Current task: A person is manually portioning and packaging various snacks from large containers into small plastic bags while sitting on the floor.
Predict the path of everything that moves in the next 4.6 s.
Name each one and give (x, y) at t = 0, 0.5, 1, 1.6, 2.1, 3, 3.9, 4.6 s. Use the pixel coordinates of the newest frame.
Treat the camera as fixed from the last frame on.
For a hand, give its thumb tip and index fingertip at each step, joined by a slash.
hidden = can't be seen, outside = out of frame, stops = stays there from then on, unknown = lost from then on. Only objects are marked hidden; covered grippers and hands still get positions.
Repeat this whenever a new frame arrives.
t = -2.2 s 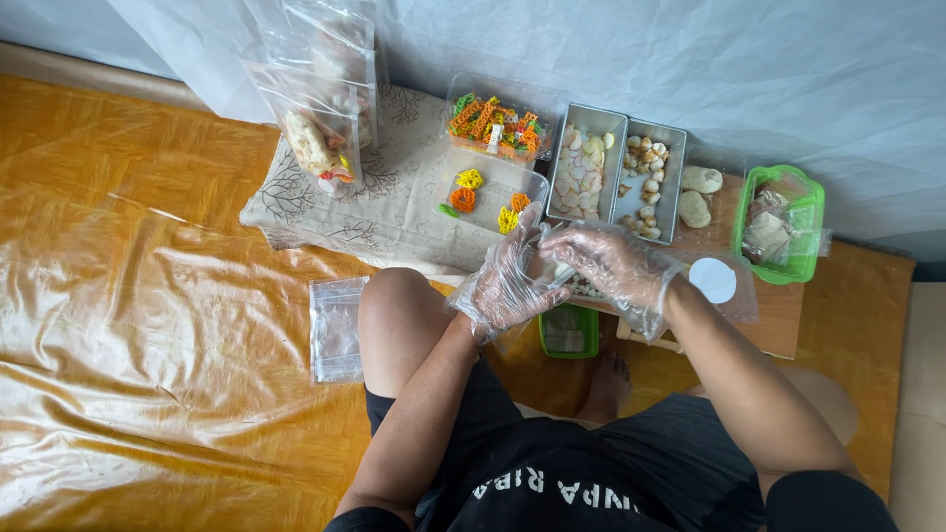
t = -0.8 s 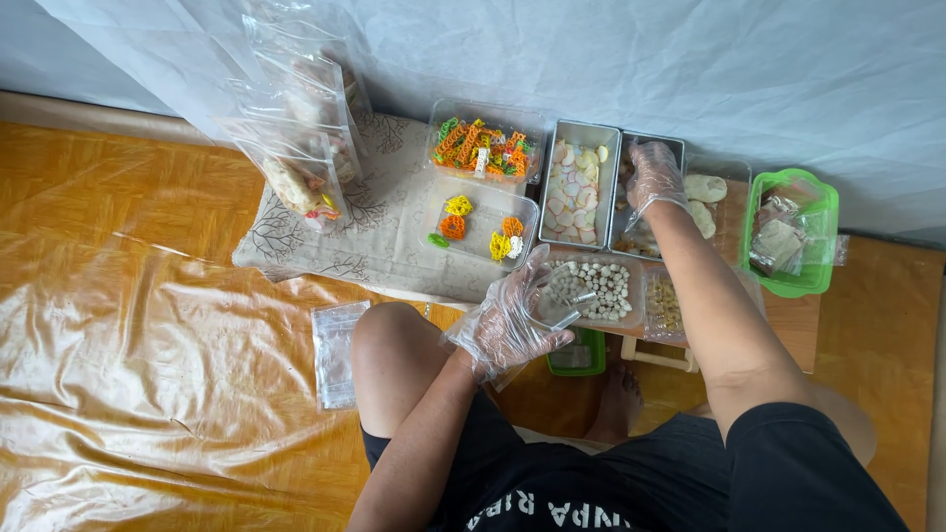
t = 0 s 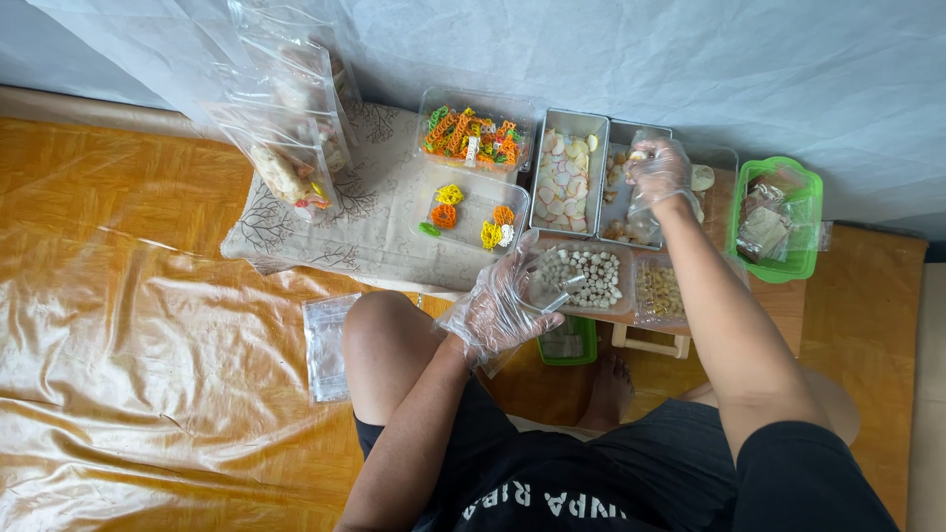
clear stand-up zip pouch: (542, 284) (547, 291) (556, 307) (565, 314) (560, 304) (552, 321) (541, 355) (487, 306)
handful of small browned puffs: (639, 157) (580, 268) (581, 296) hidden hidden hidden hidden hidden
large pale oval cracker: (695, 207) (695, 207) (695, 207) hidden hidden (569, 321) hidden hidden
left hand: (563, 323)/(531, 233) (574, 332)/(538, 230) (581, 345)/(562, 256) (596, 360)/(565, 260) (590, 354)/(555, 250) (590, 363)/(544, 249) (530, 323)/(521, 317) (462, 284)/(459, 284)
right hand: (634, 163)/(646, 141) (580, 275)/(580, 248) (573, 304)/(574, 276) (667, 209)/(674, 200) (690, 228)/(694, 221) (571, 363)/(575, 328) (574, 390)/(565, 370) (601, 331)/(594, 318)

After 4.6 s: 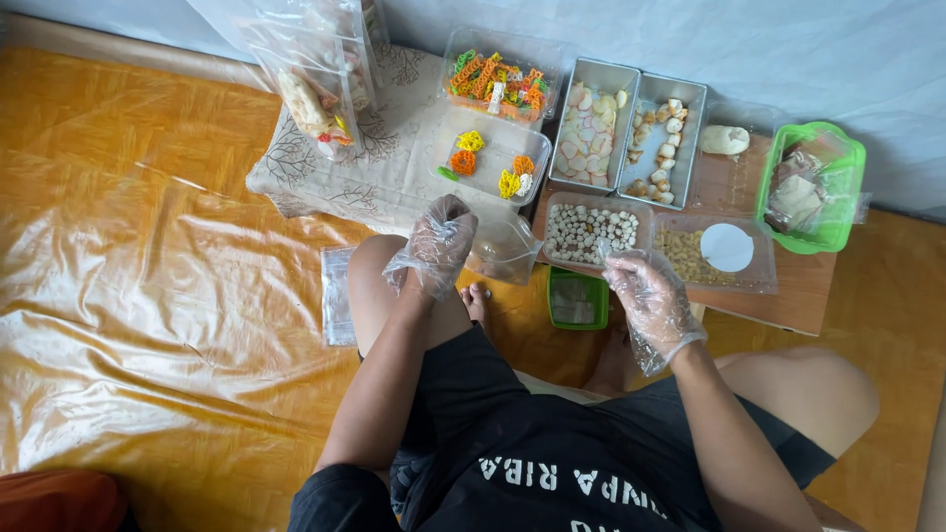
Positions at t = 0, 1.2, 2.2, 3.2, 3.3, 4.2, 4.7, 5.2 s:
clear stand-up zip pouch: (500, 244) (350, 148) (419, 115) (424, 128) stops
left hand: (475, 220)/(474, 221) (293, 152)/(301, 156) (406, 123)/(394, 141) (349, 139)/(353, 170) (324, 153)/(331, 184) (369, 219)/(372, 228) (551, 305)/(536, 313) (510, 306)/(503, 303)
right hand: (613, 272)/(607, 259) (582, 284)/(573, 276) (586, 275)/(581, 265) (565, 285)/(559, 266) (561, 284)/(557, 263) (574, 325)/(595, 319) (572, 307)/(570, 301) (564, 309)/(567, 308)

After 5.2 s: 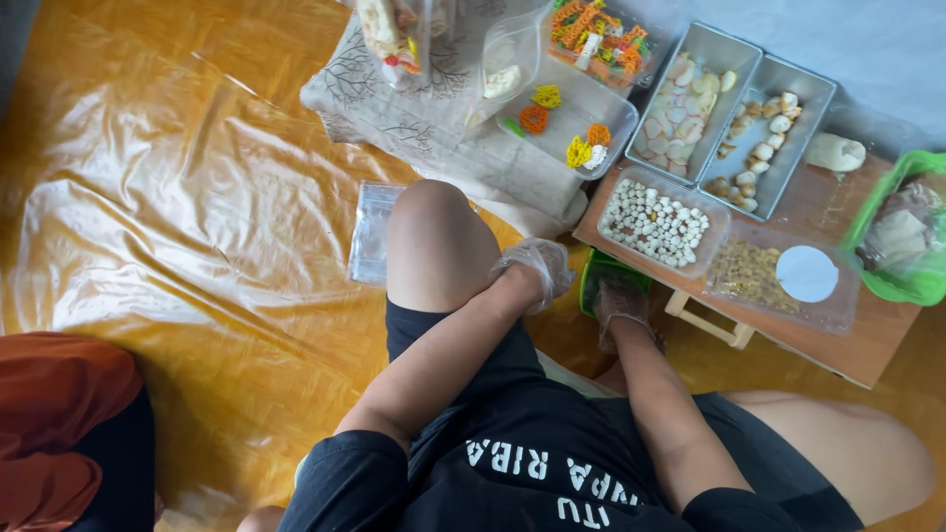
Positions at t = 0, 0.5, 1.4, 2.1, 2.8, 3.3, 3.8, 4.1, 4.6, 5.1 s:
small clear plastic bag: hidden hidden hidden (667, 285) (694, 275) (772, 275) (742, 284) (751, 287) (774, 289) (751, 244)
spare small clear plastic bags: hidden hidden hidden hidden (654, 279) (644, 294) (656, 293) (662, 306) stops
left hand: (552, 281)/(544, 275) (584, 273)/(566, 267) (600, 289)/(587, 265) (664, 275)/(661, 282) (657, 261)/(656, 266) (633, 322)/(622, 308) (664, 309)/(654, 299) (693, 306)/(682, 297) (795, 256)/(788, 239) (755, 219)/(740, 226)
right hand: (604, 295)/(606, 295) (586, 282)/(599, 285) (621, 277)/(622, 269) (683, 285)/(691, 274) (713, 277)/(705, 275) (806, 283)/(819, 277) (773, 293)/(775, 281) (781, 293)/(791, 277) (792, 288)/(815, 272) (768, 254)/(793, 233)

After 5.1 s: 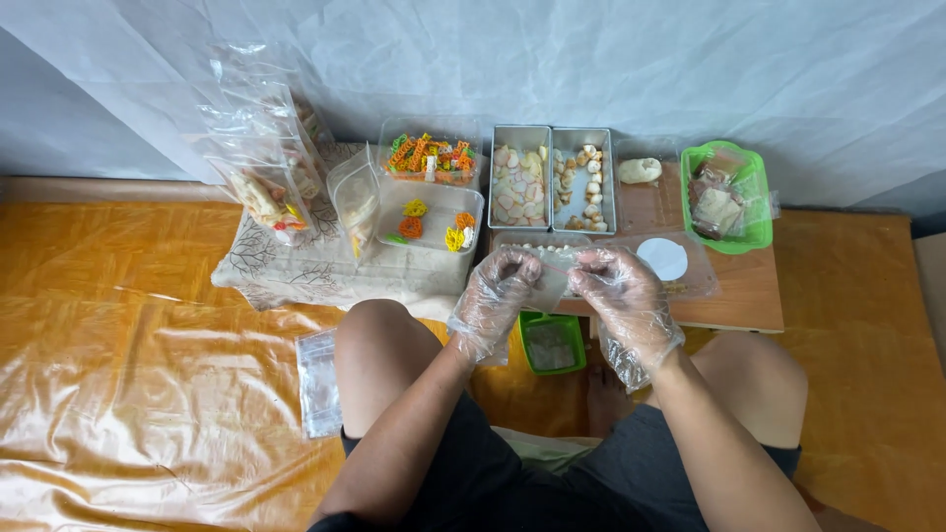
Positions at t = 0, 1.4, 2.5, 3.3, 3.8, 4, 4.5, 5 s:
left hand: (538, 260)/(533, 267) (553, 266)/(538, 264) (542, 261)/(541, 278) (536, 264)/(538, 271) (543, 269)/(546, 277) (543, 269)/(545, 277) (557, 274)/(543, 274) (547, 278)/(545, 279)
right hand: (570, 279)/(579, 259) (559, 267)/(557, 260) (542, 283)/(549, 267) (548, 284)/(553, 261) (545, 281)/(554, 265) (555, 277)/(556, 267) (556, 286)/(554, 271) (558, 275)/(565, 271)

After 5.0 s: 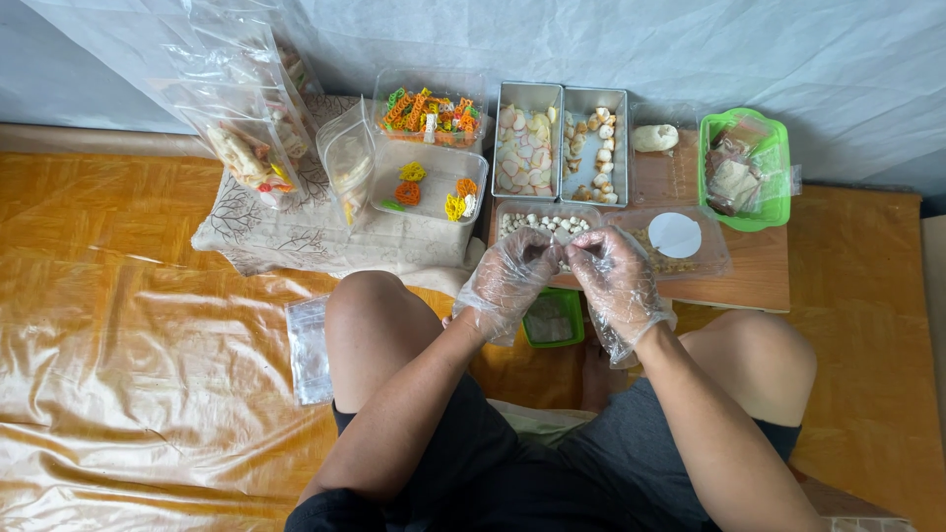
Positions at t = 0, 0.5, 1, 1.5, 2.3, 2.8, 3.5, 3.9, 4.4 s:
small clear plastic bag: (563, 259) (559, 264) (554, 261) (539, 271) (546, 247) (520, 224) (521, 238) (525, 241) (533, 243)
left hand: (557, 252)/(554, 253) (559, 261)/(552, 264) (550, 255)/(540, 256) (548, 257)/(542, 255) (560, 272)/(553, 226) (542, 231)/(522, 200) (545, 246)/(528, 215) (546, 248)/(530, 212) (548, 250)/(536, 228)
right hand: (569, 248)/(575, 243) (565, 249)/(566, 243) (560, 257)/(565, 250) (538, 277)/(544, 265) (547, 245)/(553, 251) (552, 236)/(554, 220) (526, 240)/(549, 231) (534, 234)/(546, 227) (557, 229)/(557, 217)

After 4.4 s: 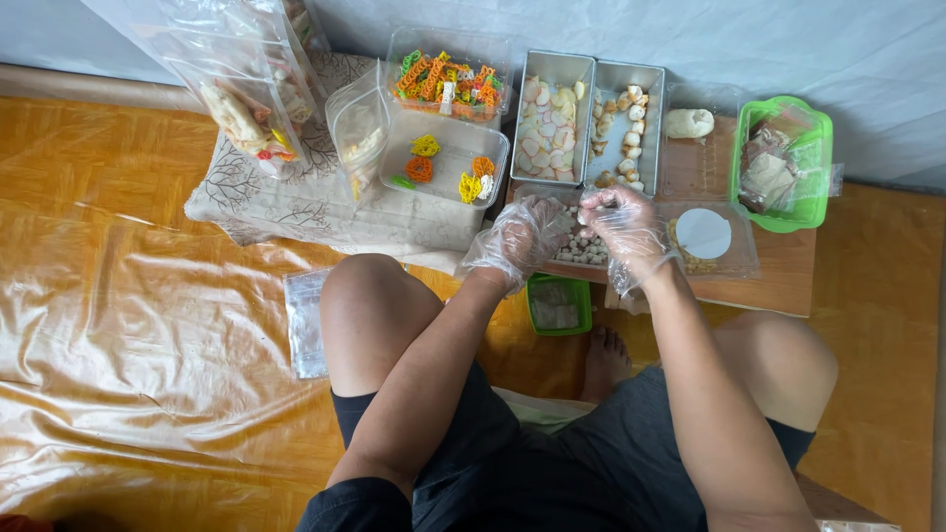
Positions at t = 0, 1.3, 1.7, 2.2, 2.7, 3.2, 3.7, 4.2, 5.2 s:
right hand: (582, 213)/(584, 200) (580, 231)/(568, 200) (582, 233)/(571, 204) (581, 232)/(569, 205) (582, 230)/(567, 203) (582, 228)/(573, 198) (581, 228)/(569, 201) (587, 217)/(574, 196) (586, 213)/(585, 198)

